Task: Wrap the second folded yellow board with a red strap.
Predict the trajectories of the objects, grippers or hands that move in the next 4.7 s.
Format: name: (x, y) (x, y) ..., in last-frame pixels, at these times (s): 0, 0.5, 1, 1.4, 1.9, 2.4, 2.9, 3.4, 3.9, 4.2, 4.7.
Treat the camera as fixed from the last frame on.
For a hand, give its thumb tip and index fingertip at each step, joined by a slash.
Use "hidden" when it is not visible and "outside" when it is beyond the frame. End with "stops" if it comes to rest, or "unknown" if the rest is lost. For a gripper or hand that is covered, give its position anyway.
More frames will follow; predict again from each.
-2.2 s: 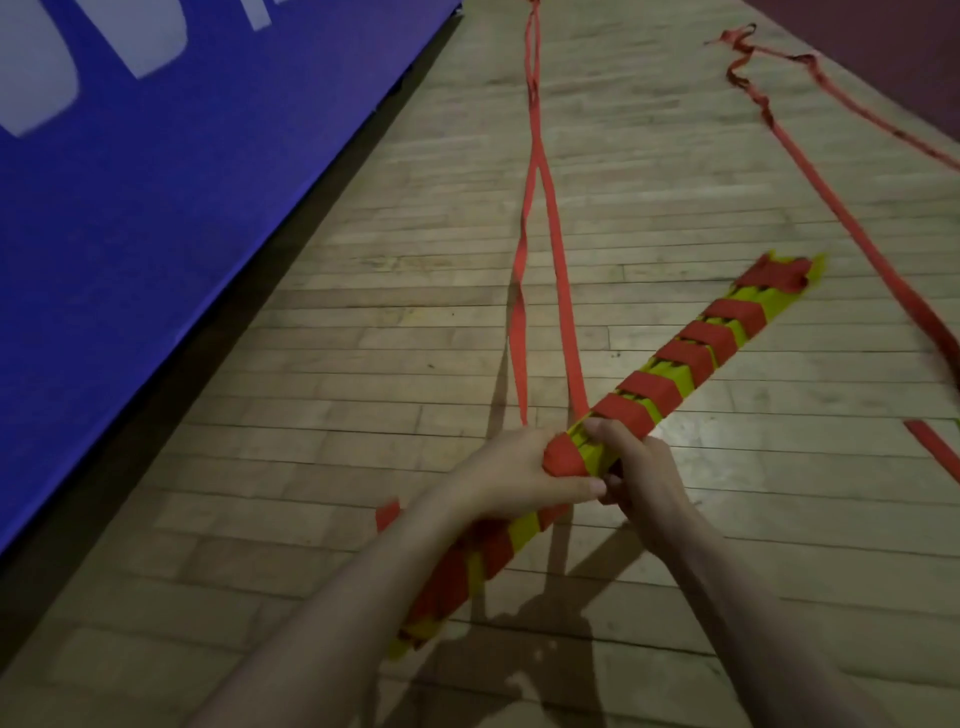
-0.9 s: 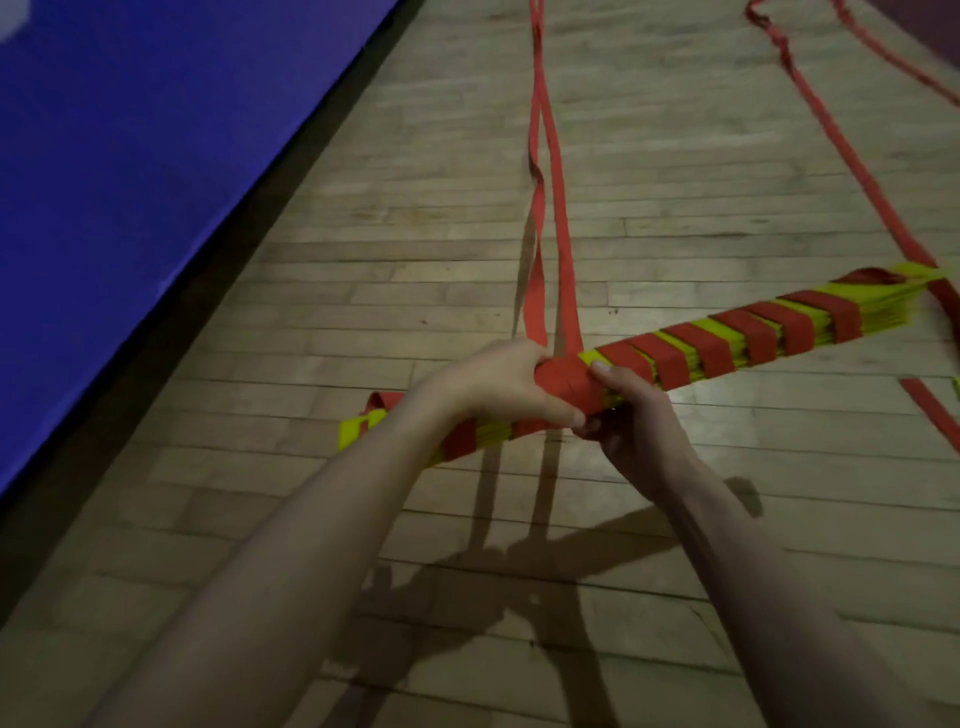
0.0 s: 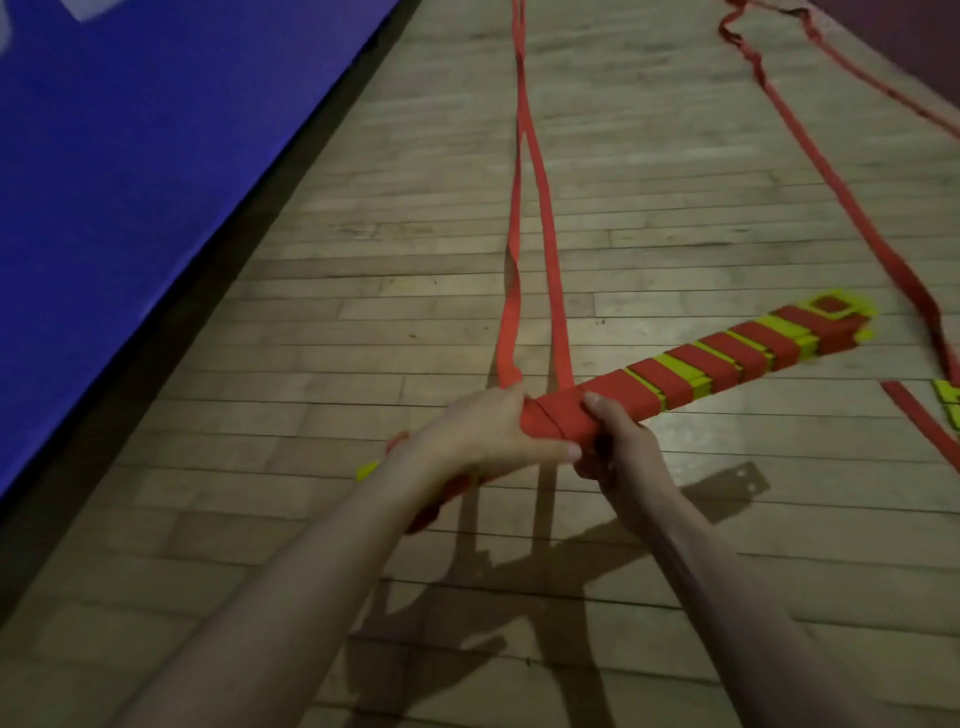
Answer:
folded yellow board bundle: (612, 402) (605, 414) (621, 404) (616, 404) (616, 369) (621, 378) (629, 421) (621, 405) (615, 400) (604, 393) (601, 405)
long red strap: (547, 248) (537, 240) (541, 242) (547, 238) (568, 213) (560, 252) (529, 250) (528, 254) (546, 248) (537, 236) (521, 244)
left hand: (575, 449)/(532, 411) (566, 450)/(541, 391) (545, 447)/(537, 450) (560, 461)/(544, 401) (549, 460)/(524, 400) (526, 461)/(507, 414) (508, 400)/(524, 401) (519, 509)/(522, 468) (518, 510)/(525, 458) (519, 506)/(530, 450) (523, 382)/(545, 418)
right hand: (577, 393)/(575, 415) (567, 389)/(570, 432) (584, 419)/(576, 430) (592, 372)/(593, 406) (594, 348)/(597, 394) (574, 380)/(581, 403) (615, 402)/(612, 417) (608, 398)/(594, 402) (598, 383)/(605, 413) (588, 377)/(562, 405) (599, 387)/(585, 407)

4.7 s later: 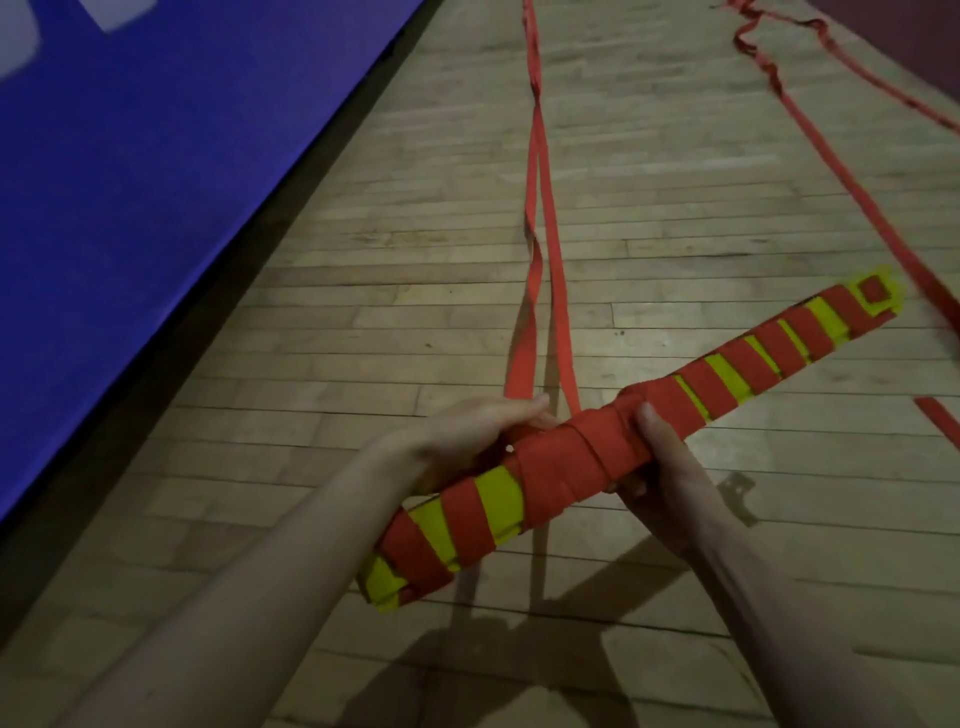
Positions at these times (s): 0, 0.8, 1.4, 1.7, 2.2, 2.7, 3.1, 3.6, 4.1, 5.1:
folded yellow board bundle: (638, 423) (597, 377) (588, 331) (613, 344) (654, 347) (631, 330) (603, 340) (553, 316) (558, 315) (560, 335)
long red strap: (554, 255) (552, 218) (558, 194) (561, 204) (560, 216) (554, 211) (550, 205) (545, 189) (546, 185) (539, 189)
left hand: (554, 397)/(575, 435) (540, 454)/(536, 468) (526, 445)/(552, 438) (570, 451)/(557, 415) (537, 454)/(506, 425) (483, 419)/(445, 377) (450, 414)/(415, 378) (422, 414)/(377, 378) (428, 413)/(382, 373) (384, 391)/(366, 364)
right hand: (639, 405)/(618, 424) (601, 401)/(579, 460) (596, 403)/(582, 398) (552, 355)/(550, 424) (619, 328)/(622, 360) (602, 384)/(594, 387) (588, 396)/(565, 413) (585, 384)/(571, 416) (573, 383)/(561, 409) (602, 309)/(569, 397)

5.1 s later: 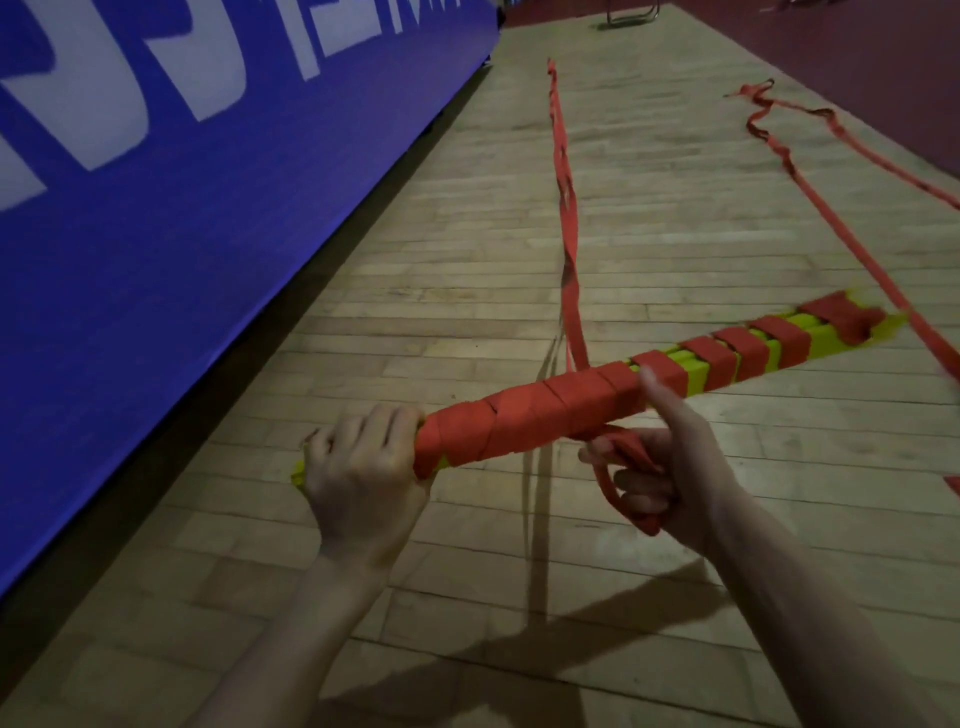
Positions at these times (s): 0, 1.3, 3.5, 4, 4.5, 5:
folded yellow board bundle: (585, 398) (612, 305) (619, 291) (605, 302) (633, 329) (640, 323)
long red strap: (570, 270) (597, 170) (608, 140) (589, 151) (594, 188) (583, 176)
left hand: (419, 440)/(406, 415) (610, 236)/(572, 236) (510, 238)/(541, 247) (491, 263)/(498, 251) (554, 283)/(549, 280) (583, 264)/(561, 298)
right hand: (625, 377)/(593, 457) (638, 387)/(631, 411) (654, 351)/(651, 359) (659, 280)/(599, 364) (628, 334)/(627, 372) (672, 324)/(696, 368)

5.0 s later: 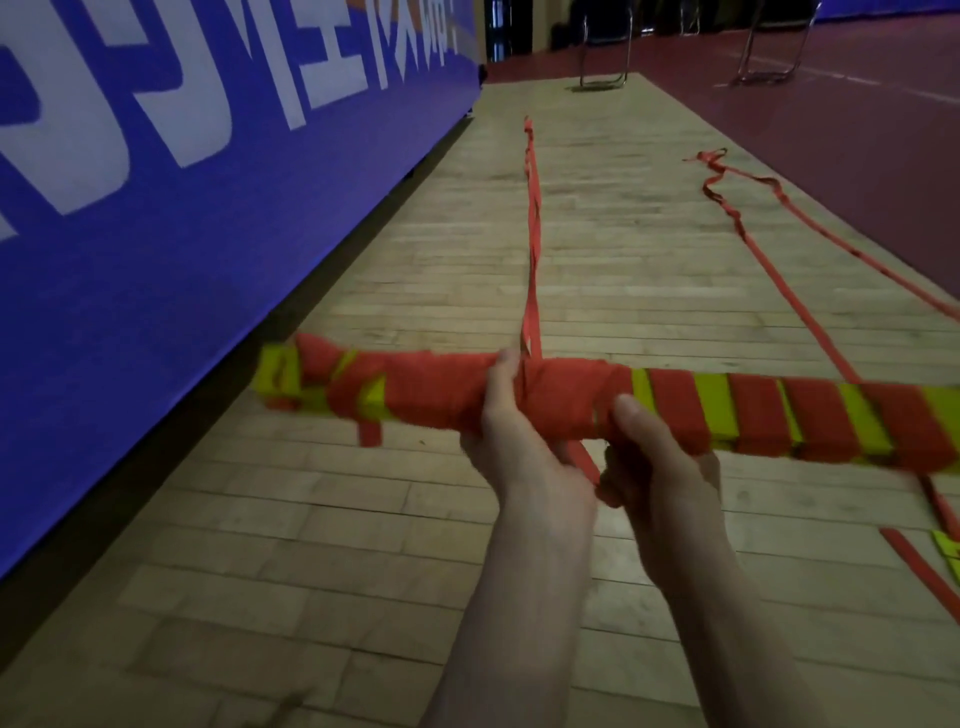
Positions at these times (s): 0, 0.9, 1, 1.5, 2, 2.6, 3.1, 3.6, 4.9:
folded yellow board bundle: (585, 401) (566, 404) (580, 420) (552, 417) (587, 435) (550, 447) (573, 423) (536, 427) (549, 449)
long red strap: (533, 270) (536, 275) (541, 279) (559, 294) (578, 292) (568, 303) (568, 292) (565, 293) (576, 315)
left hand: (534, 345)/(517, 369) (495, 382)/(504, 355) (490, 351)/(509, 355) (546, 433)/(493, 334) (501, 404)/(479, 373) (523, 504)/(478, 360) (525, 399)/(514, 388) (477, 401)/(454, 335) (476, 407)/(467, 411)
right hand: (611, 406)/(634, 446) (574, 406)/(573, 413) (561, 426)/(573, 424) (626, 391)/(595, 414) (596, 426)/(600, 454) (634, 413)/(586, 462) (675, 414)/(645, 445) (621, 412)/(613, 447) (621, 441)/(612, 464)

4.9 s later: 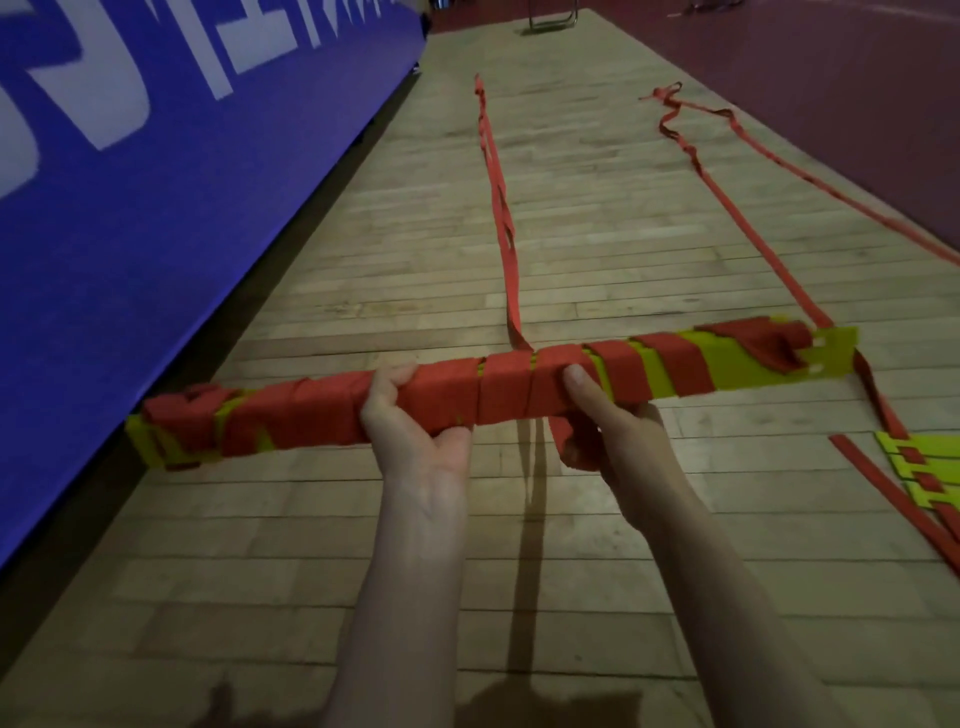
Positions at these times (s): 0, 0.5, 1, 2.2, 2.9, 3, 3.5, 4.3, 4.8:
folded yellow board bundle: (495, 390) (499, 373) (420, 381) (436, 380) (380, 402) (361, 401) (474, 413) (504, 402) (408, 397)
long red strap: (507, 255) (501, 248) (505, 248) (484, 256) (486, 259) (483, 262) (513, 277) (512, 271) (519, 264)
left hand: (422, 359)/(412, 363) (388, 309)/(409, 340) (430, 395)/(371, 299) (406, 342)/(390, 344) (396, 386)/(346, 335) (426, 408)/(365, 330) (455, 362)/(445, 383) (455, 352)/(453, 368) (434, 389)/(407, 342)
right hand: (559, 373)/(558, 398) (555, 373)/(552, 382) (572, 342)/(550, 387) (553, 341)/(573, 385) (517, 360)/(515, 411) (533, 355)/(523, 405) (568, 412)/(578, 424) (601, 382)/(609, 402) (583, 352)/(574, 391)

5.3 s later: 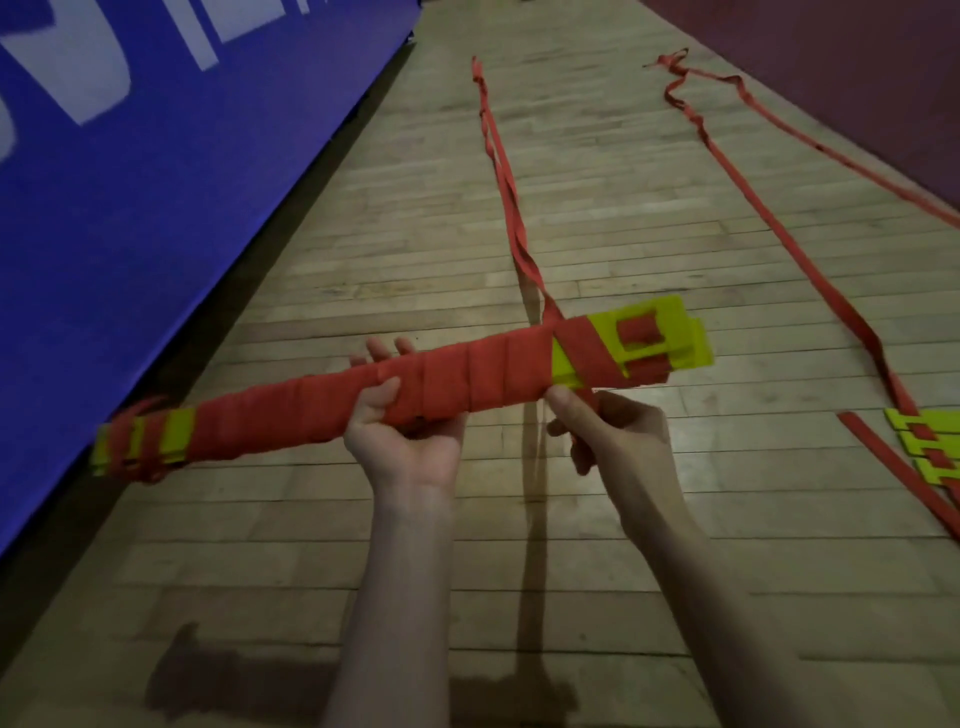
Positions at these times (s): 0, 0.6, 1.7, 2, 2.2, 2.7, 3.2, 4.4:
folded yellow board bundle: (413, 390) (353, 399) (364, 408) (339, 379) (397, 405) (343, 367) (363, 415) (343, 390)
long red strap: (514, 225) (500, 233) (498, 252) (498, 253) (499, 251) (500, 233) (503, 244) (501, 248)
left hand: (405, 380)/(364, 337) (428, 417)/(366, 340) (430, 379)/(413, 367) (456, 366)/(414, 316) (433, 334)/(427, 380) (450, 343)/(413, 293) (522, 410)/(473, 343) (447, 428)/(426, 324)
right hand: (549, 377)/(554, 418) (565, 327)/(539, 383) (549, 361)/(530, 420) (591, 351)/(559, 388) (590, 375)/(581, 386) (583, 325)/(554, 382) (626, 322)/(585, 377) (628, 354)/(591, 387)

